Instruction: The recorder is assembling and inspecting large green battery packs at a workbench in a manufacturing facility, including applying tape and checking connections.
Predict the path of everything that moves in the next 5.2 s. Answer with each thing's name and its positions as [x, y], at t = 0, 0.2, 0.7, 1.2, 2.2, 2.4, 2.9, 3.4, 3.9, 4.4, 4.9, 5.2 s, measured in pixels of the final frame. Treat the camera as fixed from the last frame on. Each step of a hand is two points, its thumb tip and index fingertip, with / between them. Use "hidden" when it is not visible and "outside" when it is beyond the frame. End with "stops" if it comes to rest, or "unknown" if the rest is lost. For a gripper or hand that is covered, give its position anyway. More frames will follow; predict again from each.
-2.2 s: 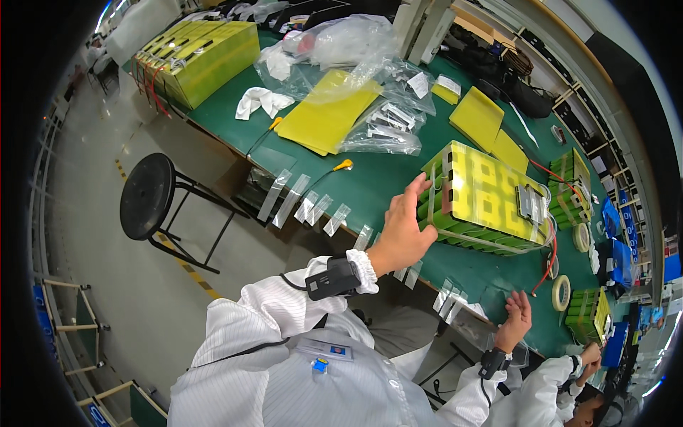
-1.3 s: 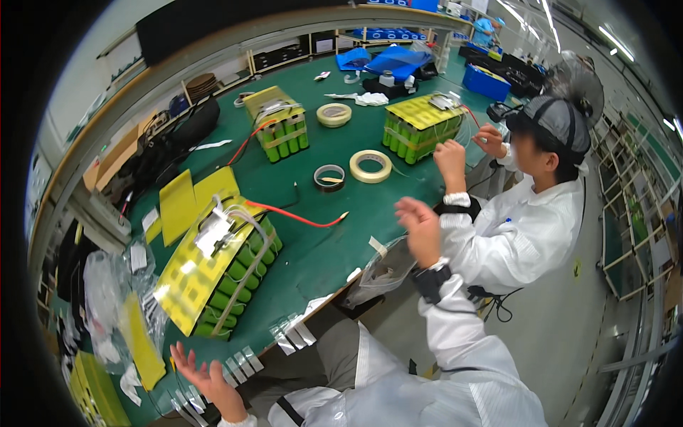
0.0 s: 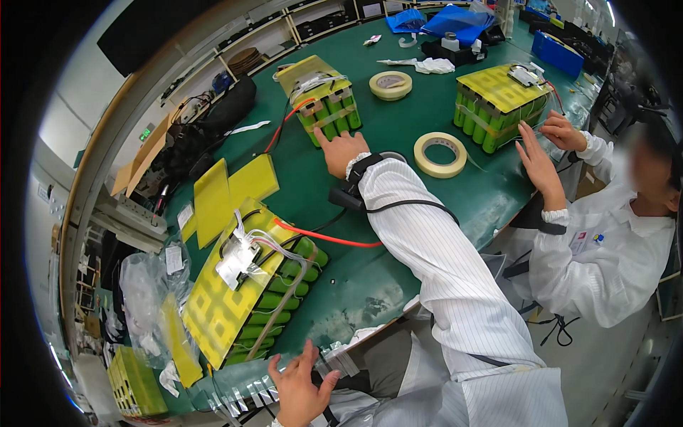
left hand: [339, 371]/[308, 342] [339, 372]/[308, 343] [338, 373]/[307, 343] [337, 372]/[306, 343] [339, 375]/[314, 348] [318, 378]/[304, 363] [250, 337]/[226, 313] [258, 346]/[236, 322] [244, 351]/[221, 328] [246, 355]/[222, 339] [232, 371]/[224, 366] [235, 379]/[219, 369]
right hand: [335, 157]/[319, 127] [337, 157]/[319, 127] [342, 148]/[320, 126] [336, 144]/[315, 118] [337, 150]/[325, 129] [396, 140]/[391, 124] [454, 242]/[448, 221] [413, 286]/[408, 266] [384, 299]/[377, 278] [373, 259]/[369, 237] [366, 316]/[361, 300] [368, 323]/[362, 298]

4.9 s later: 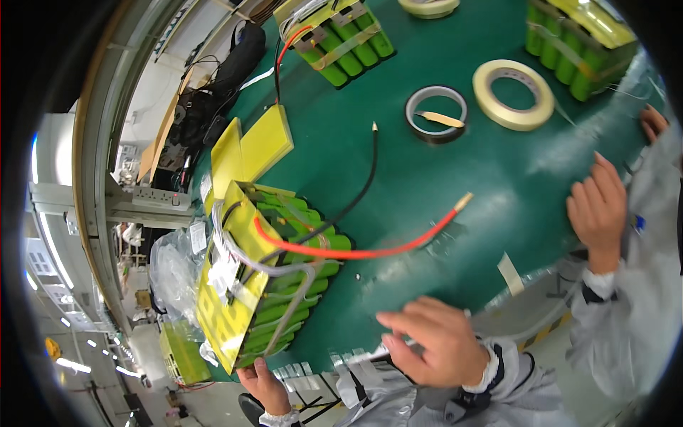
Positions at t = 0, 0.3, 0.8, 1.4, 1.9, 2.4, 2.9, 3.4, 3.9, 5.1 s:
left hand: [254, 359]/[248, 352] [257, 369]/[242, 356] [257, 360]/[246, 353] [264, 345]/[252, 337] [267, 342]/[255, 334] [272, 347]/[251, 327] [277, 353]/[254, 331] stops
right hand: [389, 336]/[384, 316] [392, 342]/[388, 309] [386, 329]/[381, 294] [325, 267]/[315, 211] [322, 257]/[320, 214] [372, 288]/[370, 228] [544, 102]/[540, 62] [548, 70]/[549, 40] [546, 73]/[541, 29] [555, 67]/[545, 32]

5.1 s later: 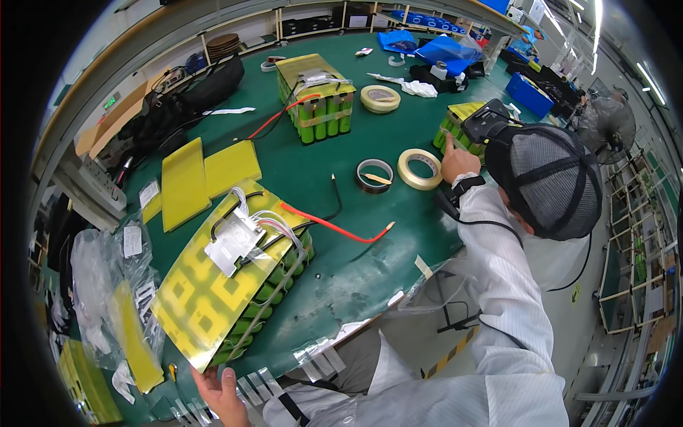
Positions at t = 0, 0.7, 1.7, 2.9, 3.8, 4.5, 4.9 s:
left hand: [226, 369]/[196, 345] [235, 365]/[191, 336] [252, 354]/[206, 324] [227, 377]/[193, 350] [201, 385]/[186, 373] [201, 390]/[184, 377] [203, 392]/[186, 378]
right hand: [451, 154]/[451, 132] [441, 177]/[440, 162] [364, 252]/[362, 237] [346, 186]/[346, 175] [334, 120]/[353, 117] [334, 117]/[352, 117] [342, 111]/[350, 112]

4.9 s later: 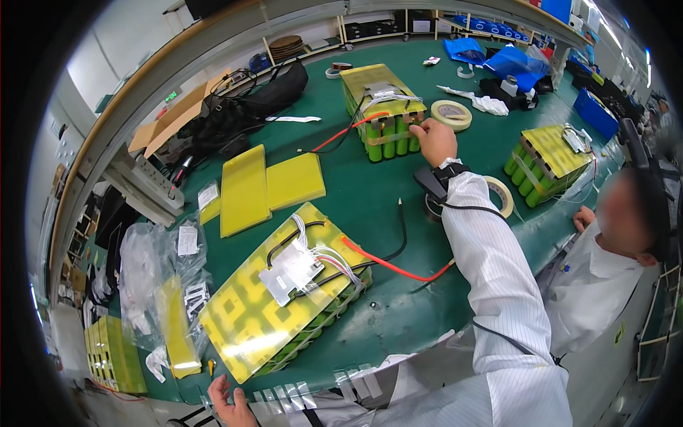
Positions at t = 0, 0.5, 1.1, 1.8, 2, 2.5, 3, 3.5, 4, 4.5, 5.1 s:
left hand: [237, 388]/[223, 373] [257, 378]/[237, 357] [263, 347]/[246, 323] [250, 324]/[247, 317] [249, 327]/[246, 320] [275, 371]/[258, 355] [249, 373]/[247, 380] [226, 368]/[221, 360] [227, 371]/[226, 371] [233, 369]/[227, 360] [230, 369]/[226, 360]
right hand: [411, 128]/[418, 129] [438, 156]/[442, 156] [489, 276]/[485, 268] [451, 299]/[449, 289] [451, 304]/[449, 293] [428, 307]/[426, 286] [371, 306]/[361, 266] [381, 312]/[370, 283] [378, 320]/[362, 282] [380, 321]/[360, 273] [383, 315]/[363, 278]

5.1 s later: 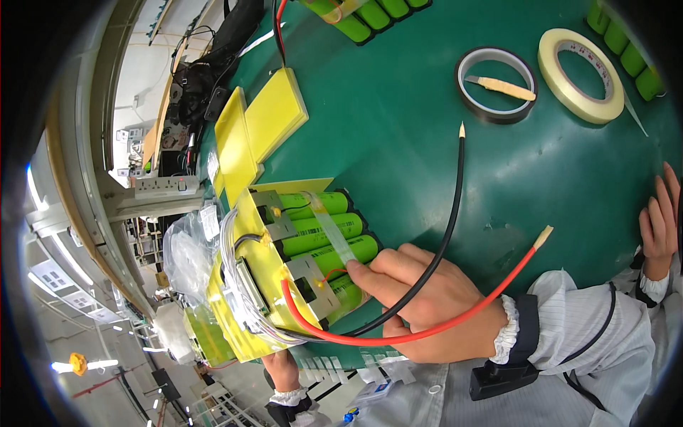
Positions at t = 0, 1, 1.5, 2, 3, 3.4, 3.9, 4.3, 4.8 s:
large green battery pack with yellow top and red and black leads: [292, 269] [277, 274] [275, 273] [283, 269] [296, 247] [296, 239] [297, 244] [278, 281] [290, 310]
left hand: [275, 341]/[274, 329] [278, 333]/[285, 324] [277, 332]/[286, 329] [275, 332]/[271, 319] [261, 291]/[243, 258] [242, 267]/[244, 245] [225, 266]/[250, 245] [249, 322]/[282, 304] [287, 370]/[320, 325]
right hand: [399, 309]/[358, 262] [362, 244]/[335, 187] [362, 244]/[323, 195] [378, 221]/[330, 184] [387, 292]/[407, 212] [385, 302]/[416, 218] [375, 285]/[393, 201] [383, 160]/[369, 101] [394, 340]/[390, 319]

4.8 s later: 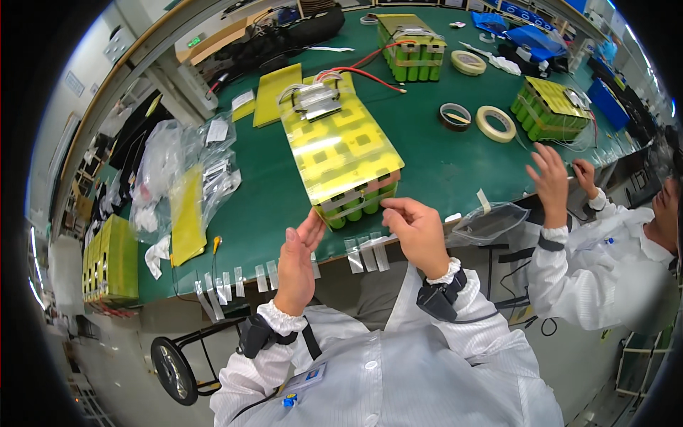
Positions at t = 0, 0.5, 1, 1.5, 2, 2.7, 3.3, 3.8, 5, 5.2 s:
left hand: [282, 226]/[316, 210] [286, 226]/[315, 210] [298, 232]/[313, 210] [323, 275]/[321, 249] [313, 252]/[304, 221] [337, 248]/[322, 218] [345, 229]/[313, 199] [348, 213]/[310, 188] [336, 216]/[311, 199] [335, 217]/[311, 200]
right hand: [387, 213]/[382, 204] [362, 214]/[361, 204] [357, 271]/[351, 242] [357, 325]/[349, 314] [363, 314]/[356, 303] [376, 222]/[380, 218] [373, 202]/[389, 202] [374, 232]/[370, 220] [350, 210]/[372, 219] [356, 207]/[377, 218]

